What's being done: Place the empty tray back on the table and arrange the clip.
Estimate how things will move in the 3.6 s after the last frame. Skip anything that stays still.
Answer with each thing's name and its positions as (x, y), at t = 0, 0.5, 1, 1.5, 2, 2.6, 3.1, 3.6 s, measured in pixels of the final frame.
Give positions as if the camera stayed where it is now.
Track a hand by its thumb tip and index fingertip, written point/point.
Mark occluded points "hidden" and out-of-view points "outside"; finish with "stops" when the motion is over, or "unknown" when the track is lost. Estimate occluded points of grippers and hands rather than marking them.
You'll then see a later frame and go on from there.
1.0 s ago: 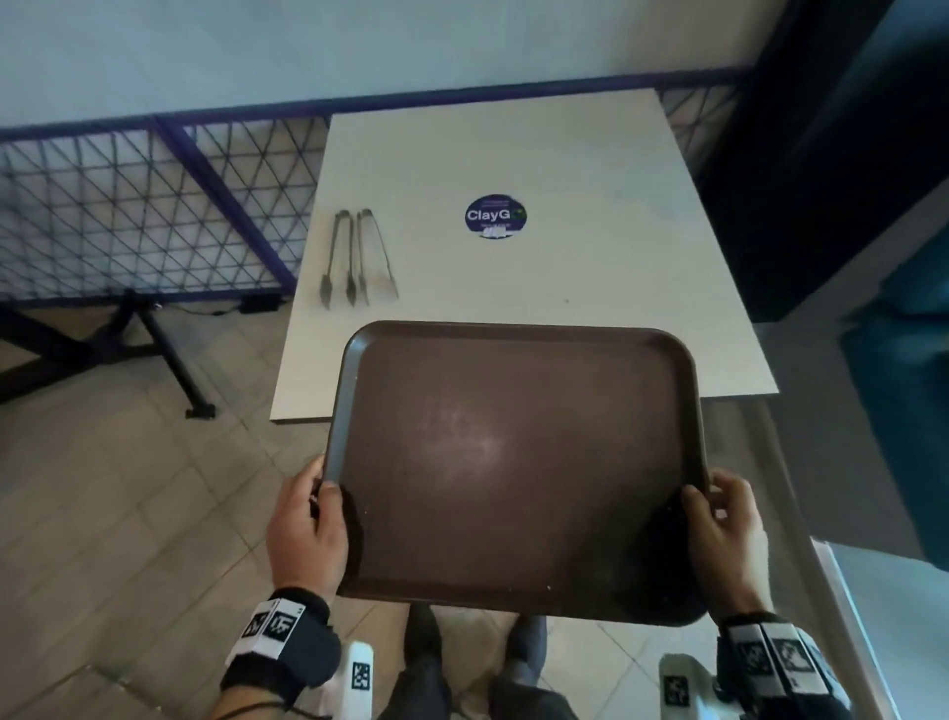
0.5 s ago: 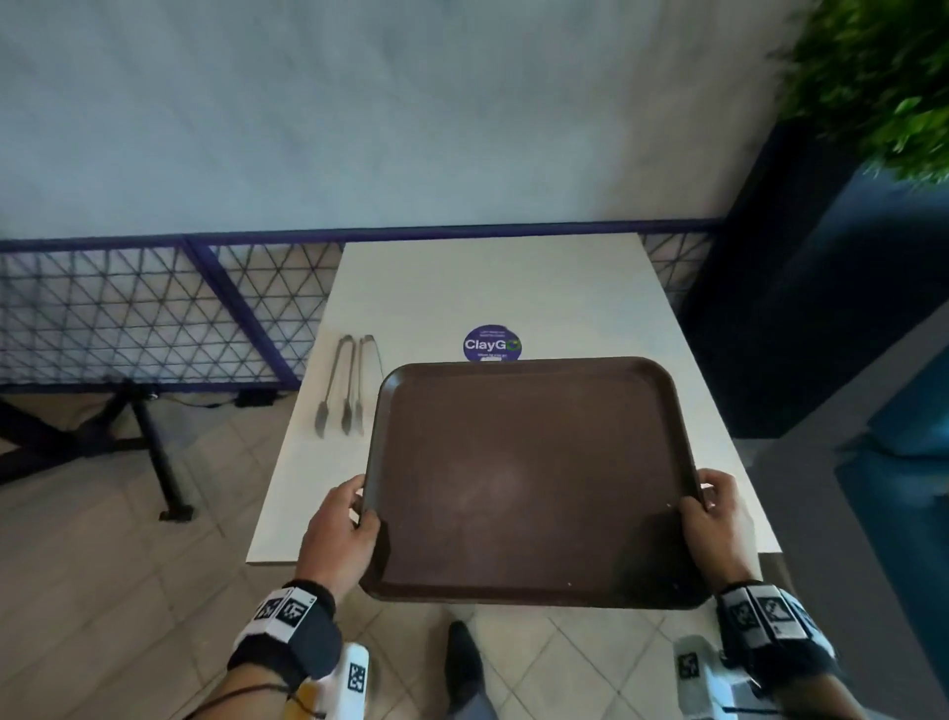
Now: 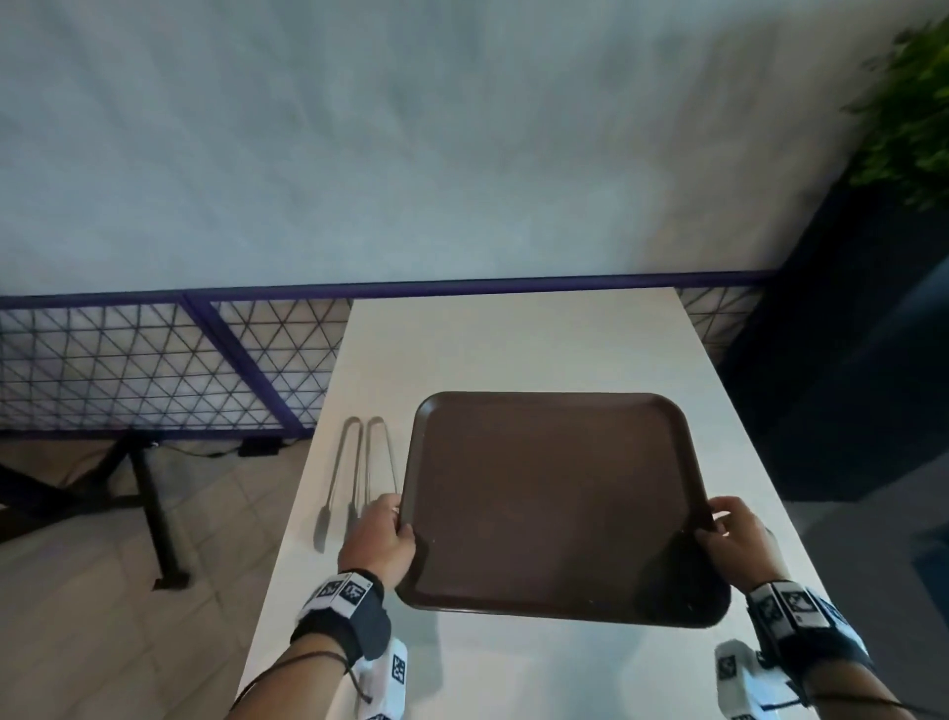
brown plastic tray: (556, 505) (549, 445) stops
metal tongs: (342, 481) (342, 481) (342, 481) (342, 481) (342, 481) (363, 451) (487, 432) (498, 438)
metal tongs: (380, 471) (380, 471) (380, 471) (380, 471) (380, 471) (423, 450) (562, 434) (585, 438)
left hand: (405, 523)/(406, 503) (431, 472)/(427, 463) (433, 475)/(425, 463) (357, 465)/(345, 450) (331, 512)/(326, 494) (343, 487)/(345, 462) (471, 461)/(471, 439) (491, 470)/(482, 441)
right hand: (701, 538)/(702, 517) (660, 458)/(665, 448) (654, 458)/(659, 450) (524, 447)/(529, 434) (385, 495)/(398, 487) (433, 473)/(433, 475) (588, 452)/(588, 448) (616, 457)/(611, 449)

